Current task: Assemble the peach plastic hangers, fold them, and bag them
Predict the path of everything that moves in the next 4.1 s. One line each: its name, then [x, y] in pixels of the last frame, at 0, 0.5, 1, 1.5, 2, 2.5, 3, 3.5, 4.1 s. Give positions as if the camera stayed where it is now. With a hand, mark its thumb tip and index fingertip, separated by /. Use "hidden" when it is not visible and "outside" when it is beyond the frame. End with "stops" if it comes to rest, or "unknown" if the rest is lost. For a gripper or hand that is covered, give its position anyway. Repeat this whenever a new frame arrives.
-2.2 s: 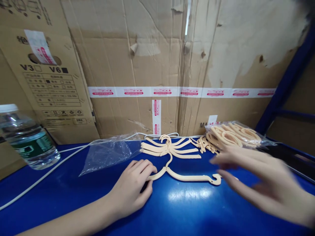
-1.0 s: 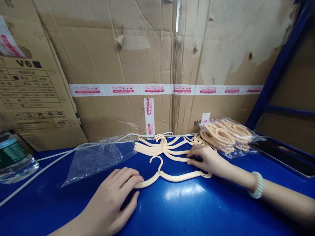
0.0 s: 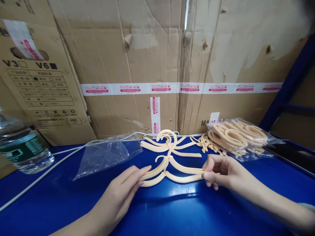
peach plastic hanger: [168, 158] [164, 155] [164, 155] [165, 154] [164, 155] [166, 158] [167, 161] [168, 167] [164, 153]
peach hanger end piece: hidden hidden [218, 146] [221, 141] [209, 159] [211, 149] [208, 151] [209, 153] [215, 145]
right hand: [200, 176]/[209, 175] [224, 148]/[220, 151] [216, 153]/[217, 155] [221, 143]/[217, 144] [209, 159]/[209, 158] [209, 163]/[208, 163] [205, 160]/[205, 165] [206, 161]/[210, 168] [207, 157]/[209, 157]

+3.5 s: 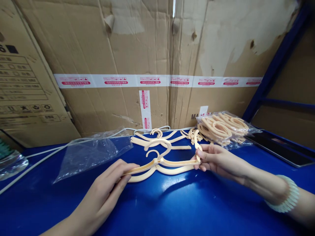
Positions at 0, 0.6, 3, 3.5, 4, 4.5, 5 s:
peach plastic hanger: [157, 161] [153, 147] [157, 174] [157, 174] [157, 174] [156, 174] [159, 177]
peach hanger end piece: [197, 144] [203, 137] [213, 165] stops
left hand: [129, 175]/[141, 167] [131, 175]/[136, 160] [119, 190]/[127, 180] [120, 191]/[127, 183] [121, 190]/[129, 179] [125, 186]/[134, 177] [125, 178]/[134, 167]
right hand: [194, 152]/[198, 159] [195, 149]/[197, 149] unknown

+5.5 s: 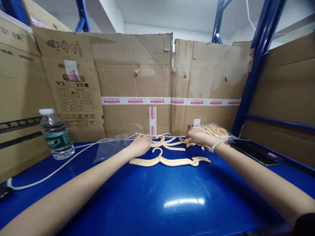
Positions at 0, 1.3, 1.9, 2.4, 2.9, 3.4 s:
peach plastic hanger: [162, 144] [160, 150] [159, 154] stops
peach hanger end piece: [188, 140] [189, 142] [195, 143] [191, 148] stops
left hand: [150, 146]/[151, 145] [148, 160]/[150, 159] [148, 163]/[151, 163] stops
right hand: [185, 141]/[187, 140] [190, 141]/[189, 140] [188, 153]/[189, 151] [187, 157]/[189, 157] [187, 157]/[190, 157] [186, 160]/[190, 158]

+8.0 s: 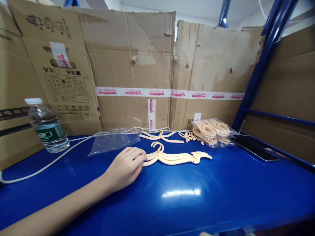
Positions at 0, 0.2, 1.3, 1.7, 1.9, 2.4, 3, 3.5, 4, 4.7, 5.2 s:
peach plastic hanger: [161, 138] [161, 138] [160, 137] [160, 137] [160, 136] [171, 124] [155, 145] [158, 150] [157, 148] stops
peach hanger end piece: hidden hidden hidden hidden hidden hidden hidden [187, 136] [189, 136] [183, 140] [193, 139]
left hand: [142, 160]/[147, 162] [142, 160]/[146, 162] [144, 164]/[148, 167] [142, 165]/[148, 168] [142, 165]/[148, 169] [140, 157]/[147, 154] [144, 158]/[151, 152] [145, 163]/[154, 155] [144, 160]/[151, 154] stops

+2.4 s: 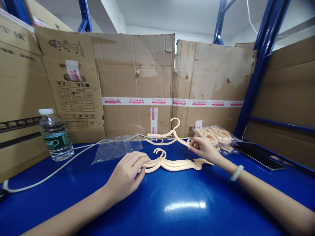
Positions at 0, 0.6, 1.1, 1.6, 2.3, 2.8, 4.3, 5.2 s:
peach plastic hanger: [173, 132] [158, 153] [161, 158] [160, 156] [159, 155] [160, 156] [160, 157] [161, 159]
peach hanger end piece: hidden hidden [189, 143] [191, 143] [186, 148] [196, 147] [194, 146] [201, 157]
left hand: [143, 166]/[150, 162] [147, 167]/[154, 160] [148, 171]/[157, 163] [148, 168]/[154, 162] [147, 166]/[152, 161] [147, 166]/[152, 162] [146, 167]/[153, 162] [145, 167]/[150, 166]
right hand: [189, 146]/[191, 148] [189, 149]/[188, 151] [192, 147]/[185, 143] [193, 140]/[189, 142] [188, 146]/[189, 148] [188, 154]/[189, 153] [186, 156]/[191, 155] [202, 158]/[201, 157]

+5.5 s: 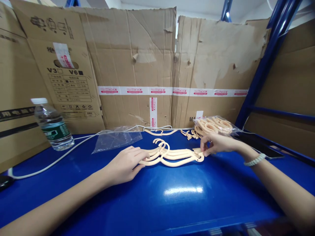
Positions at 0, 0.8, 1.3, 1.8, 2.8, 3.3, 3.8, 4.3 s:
left hand: [144, 162]/[150, 161] [141, 157]/[145, 161] [143, 158]/[145, 160] [143, 158]/[147, 155] [144, 160]/[151, 150] [142, 160]/[151, 152] [142, 156]/[149, 151] [141, 147]/[146, 143]
right hand: [203, 155]/[203, 154] [203, 155]/[204, 154] [201, 155]/[203, 153] [191, 150]/[192, 147] [186, 157]/[183, 148] [186, 149]/[184, 145] [189, 146]/[188, 145] [197, 133]/[193, 133]

